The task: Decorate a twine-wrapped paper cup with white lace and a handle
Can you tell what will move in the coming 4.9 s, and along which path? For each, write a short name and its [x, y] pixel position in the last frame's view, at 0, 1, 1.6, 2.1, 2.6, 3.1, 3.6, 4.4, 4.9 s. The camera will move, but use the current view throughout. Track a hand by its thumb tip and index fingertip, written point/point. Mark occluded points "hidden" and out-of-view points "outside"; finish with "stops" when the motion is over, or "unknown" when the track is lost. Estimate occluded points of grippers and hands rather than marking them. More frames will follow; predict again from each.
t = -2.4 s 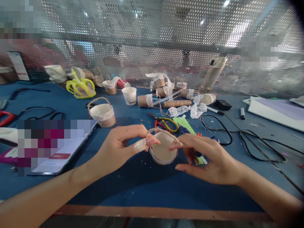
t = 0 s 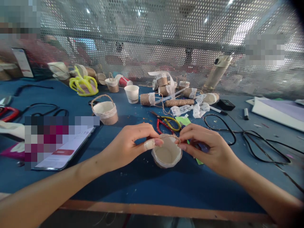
braided twine handle: [168, 136] [168, 139] [169, 140] [168, 139] [168, 138] [172, 132] [173, 135] [171, 131] [173, 134]
left hand: [162, 142]/[157, 149] [162, 144]/[159, 150] [161, 144]/[159, 149] [160, 142]/[161, 145] [160, 143]/[163, 147] [158, 137]/[158, 144] [160, 141]/[159, 149] [158, 136]/[158, 144] [158, 138]/[159, 146]
right hand: [181, 145]/[179, 147] [180, 145]/[179, 149] [180, 148]/[180, 150] [181, 149]/[180, 152] [181, 146]/[179, 148] [182, 153]/[179, 149] [182, 154]/[185, 148] [182, 149]/[175, 145] [182, 152]/[184, 156]

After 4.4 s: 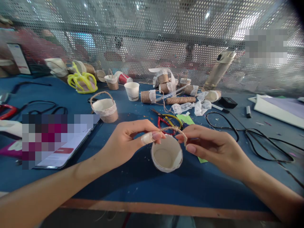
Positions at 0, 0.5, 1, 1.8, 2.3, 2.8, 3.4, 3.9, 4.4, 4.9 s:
braided twine handle: [174, 129] [175, 132] [175, 133] [180, 140] [179, 140] [177, 130] [177, 129] [175, 126] [178, 133] [178, 130]
left hand: [160, 134]/[160, 142] [160, 136]/[161, 144] [160, 136]/[162, 145] [163, 141]/[162, 152] [165, 141]/[162, 152] [160, 135]/[160, 144] [162, 140]/[164, 146] [158, 134]/[161, 142] [162, 141]/[166, 148] [159, 138]/[164, 144]
right hand: [185, 148]/[178, 143] [185, 151]/[187, 155] [184, 148]/[189, 152] [192, 174]/[185, 180] [184, 169]/[187, 170] [187, 153]/[185, 152] [191, 142]/[191, 153] [192, 148]/[185, 148] [195, 149]/[192, 152] [200, 162]/[195, 153]

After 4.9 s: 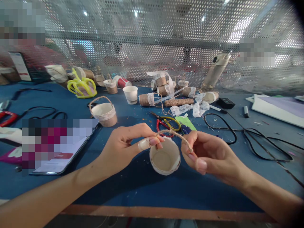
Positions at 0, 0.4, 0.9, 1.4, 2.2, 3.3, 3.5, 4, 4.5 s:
braided twine handle: [174, 133] [174, 137] [175, 143] [174, 138] [174, 136] [169, 136] [169, 139] [170, 144] [170, 144]
left hand: [156, 141]/[161, 147] [161, 152]/[168, 155] [164, 159]/[172, 159] [158, 147]/[164, 150] [159, 144]/[162, 151] [157, 141]/[162, 145] [158, 144]/[161, 147] [161, 147]/[164, 150] [157, 144]/[160, 153]
right hand: [196, 164]/[191, 155] [190, 145]/[194, 145] [189, 144]/[188, 147] [185, 151]/[187, 155] [183, 151]/[184, 156] [180, 152]/[176, 152] [180, 151]/[179, 154] [179, 157]/[182, 161] [180, 158]/[182, 161]

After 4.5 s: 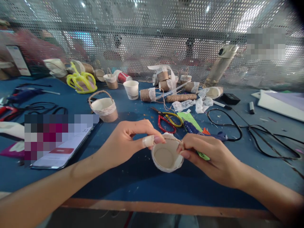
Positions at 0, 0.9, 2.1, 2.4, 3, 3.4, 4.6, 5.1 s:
twine-wrapped paper cup with white lace: [167, 154] [169, 154] [171, 158] [172, 158] [173, 155] [171, 154] [167, 148] [169, 148]
braided twine handle: [172, 140] [172, 141] [172, 149] [172, 148] [174, 145] [173, 148] [175, 137] [176, 138]
blue hot glue gun: [192, 129] [192, 129] [192, 129] [192, 129] [192, 129] [192, 129] hidden [230, 120]
left hand: [159, 140]/[162, 149] [160, 141]/[160, 148] [161, 154]/[160, 159] [164, 177]/[163, 157] [160, 172]/[161, 157] [156, 172]/[161, 156] [166, 165]/[169, 130] [169, 167]/[171, 133]
right hand: [182, 154]/[185, 158] [182, 153]/[184, 158] [186, 156]/[185, 162] [186, 157]/[185, 160] [189, 152]/[184, 151] [213, 137]/[200, 125] unknown

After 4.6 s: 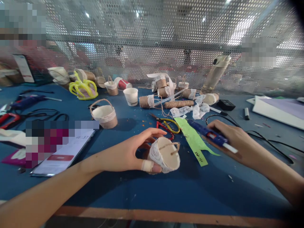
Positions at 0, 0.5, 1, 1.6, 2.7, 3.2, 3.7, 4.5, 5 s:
twine-wrapped paper cup with white lace: [164, 156] [165, 156] [166, 158] [166, 160] [161, 166] [161, 167] [159, 155] [157, 148] [150, 150]
braided twine handle: [171, 145] [172, 146] [174, 150] [175, 149] [172, 160] [172, 160] [166, 147] [159, 137] [156, 136]
blue hot glue gun: hidden [208, 137] [206, 141] [208, 142] [204, 144] [211, 146] [209, 158] stops
loose white lace ribbon: [192, 111] [192, 111] [192, 111] [192, 111] [192, 111] [192, 111] [192, 111] [192, 111] [192, 104]
left hand: [162, 173]/[167, 137] [165, 174]/[168, 141] [167, 177]/[170, 144] [166, 179]/[171, 144] [156, 187]/[169, 147] [154, 188]/[169, 145] [151, 173]/[164, 134] [151, 161]/[162, 137] [155, 135]/[163, 147]

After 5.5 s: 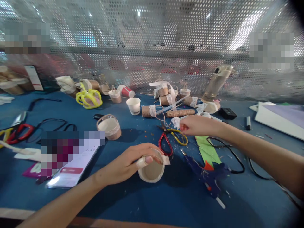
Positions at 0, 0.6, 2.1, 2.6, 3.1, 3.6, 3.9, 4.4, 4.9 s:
twine-wrapped paper cup with white lace: [151, 167] [153, 176] [157, 171] [157, 172] [154, 157] [153, 144] [148, 138] [151, 136] [151, 136]
thin strand of twine: hidden hidden [160, 121] [160, 121] [187, 115] [204, 143] [209, 152] [217, 147] [191, 160]
left hand: [156, 159]/[164, 168] [157, 166]/[167, 173] [148, 147]/[154, 140] [144, 174]/[161, 157] [159, 177]/[157, 141] [153, 152]/[161, 142] [177, 155]/[178, 140] [175, 150]/[182, 145] [171, 155]/[178, 131]

